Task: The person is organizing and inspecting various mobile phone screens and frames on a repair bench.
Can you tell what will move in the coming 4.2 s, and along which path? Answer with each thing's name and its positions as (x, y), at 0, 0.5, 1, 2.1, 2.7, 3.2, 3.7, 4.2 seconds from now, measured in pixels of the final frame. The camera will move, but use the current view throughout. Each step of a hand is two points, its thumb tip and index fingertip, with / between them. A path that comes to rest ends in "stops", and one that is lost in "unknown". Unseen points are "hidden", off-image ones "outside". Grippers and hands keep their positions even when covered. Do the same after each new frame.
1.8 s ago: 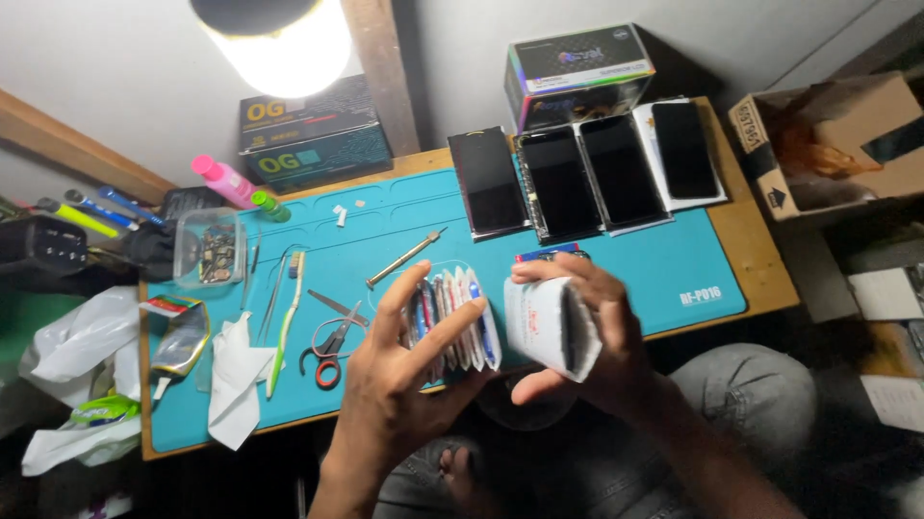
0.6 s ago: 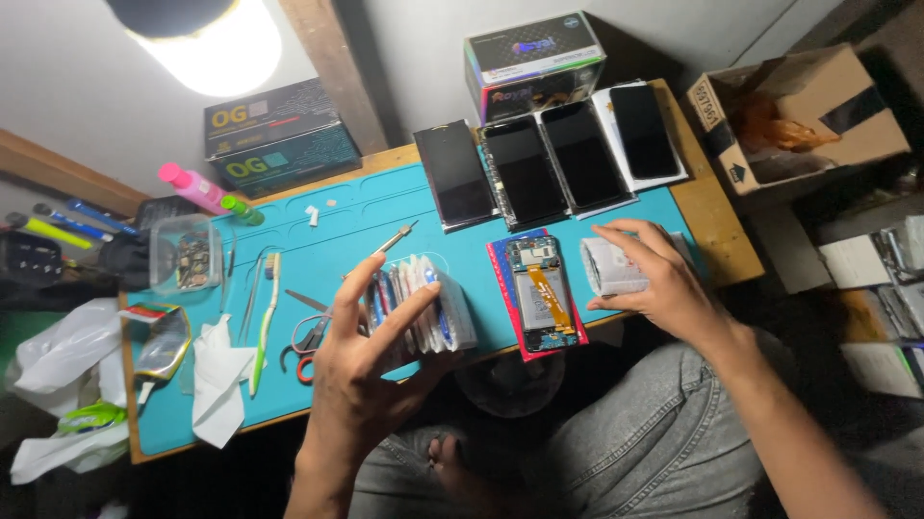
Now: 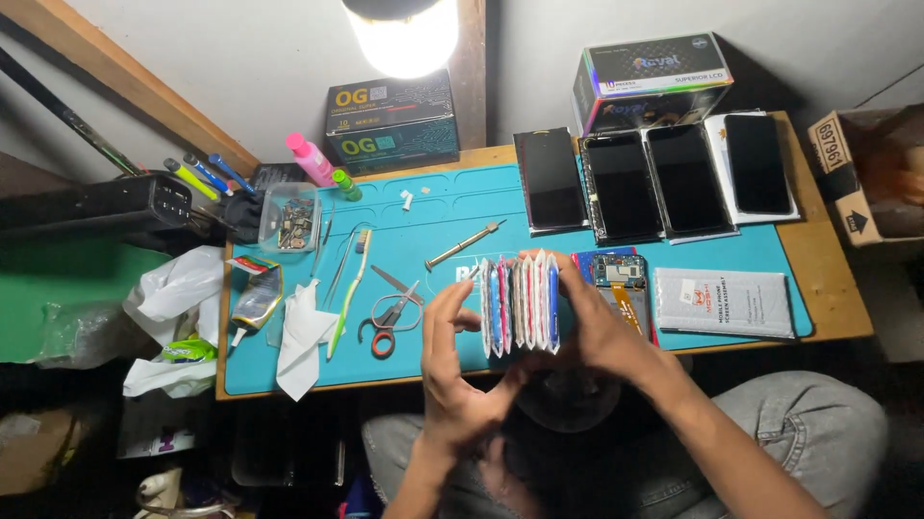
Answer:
white padded screen pouch: (722, 303) (722, 303) (722, 303) (722, 303) (722, 303) (722, 303) (732, 288) (750, 277)
stack of packaged phone screens: (520, 304) (538, 309) (787, 377) outside outside hidden hidden hidden
opened phone frame on red backing: (618, 285) (618, 285) (618, 285) (618, 285) (618, 285) (618, 285) (618, 285) (620, 308)
left hand: (538, 359)/(467, 282) (576, 335)/(509, 296) (857, 396)/(769, 313) unknown
right hand: (525, 365)/(532, 252) (546, 357)/(588, 269) (821, 432)/(821, 389) outside outside (758, 406)/(782, 371) (695, 324)/(688, 266) (653, 332)/(648, 294)

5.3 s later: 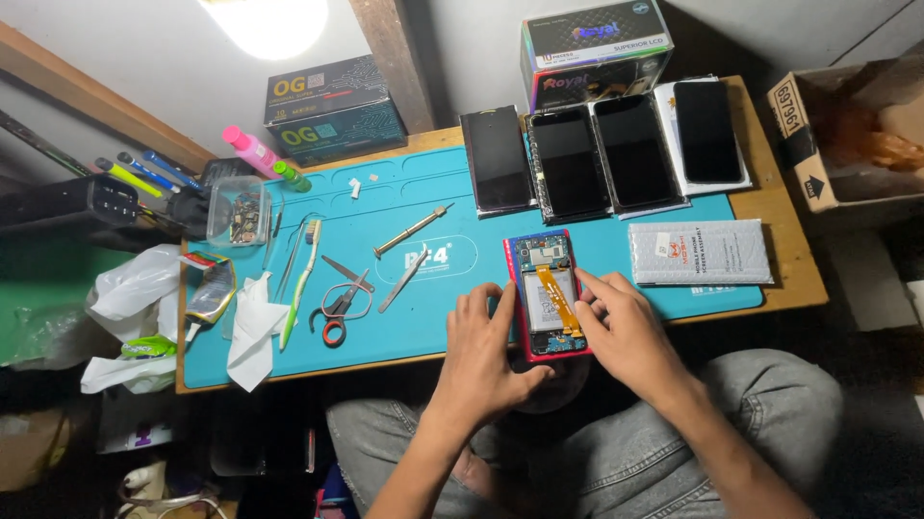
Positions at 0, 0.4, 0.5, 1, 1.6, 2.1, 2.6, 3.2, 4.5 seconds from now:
opened phone frame on red backing: (550, 296) (496, 297) stops
left hand: (547, 379)/(510, 283) (494, 372)/(458, 286) (493, 370)/(456, 286) (492, 368)/(456, 288) (492, 362)/(460, 292) (494, 364)/(461, 294) (495, 363)/(463, 295) (496, 361)/(462, 293) (442, 309)/(429, 283)
right hand: (579, 305)/(573, 270) (521, 308)/(522, 271) (520, 309)/(521, 272) (526, 313)/(522, 272) (526, 315)/(518, 277) (526, 317)/(520, 284) (527, 303)/(524, 274) (528, 293)/(515, 269) (526, 293)/(515, 273)

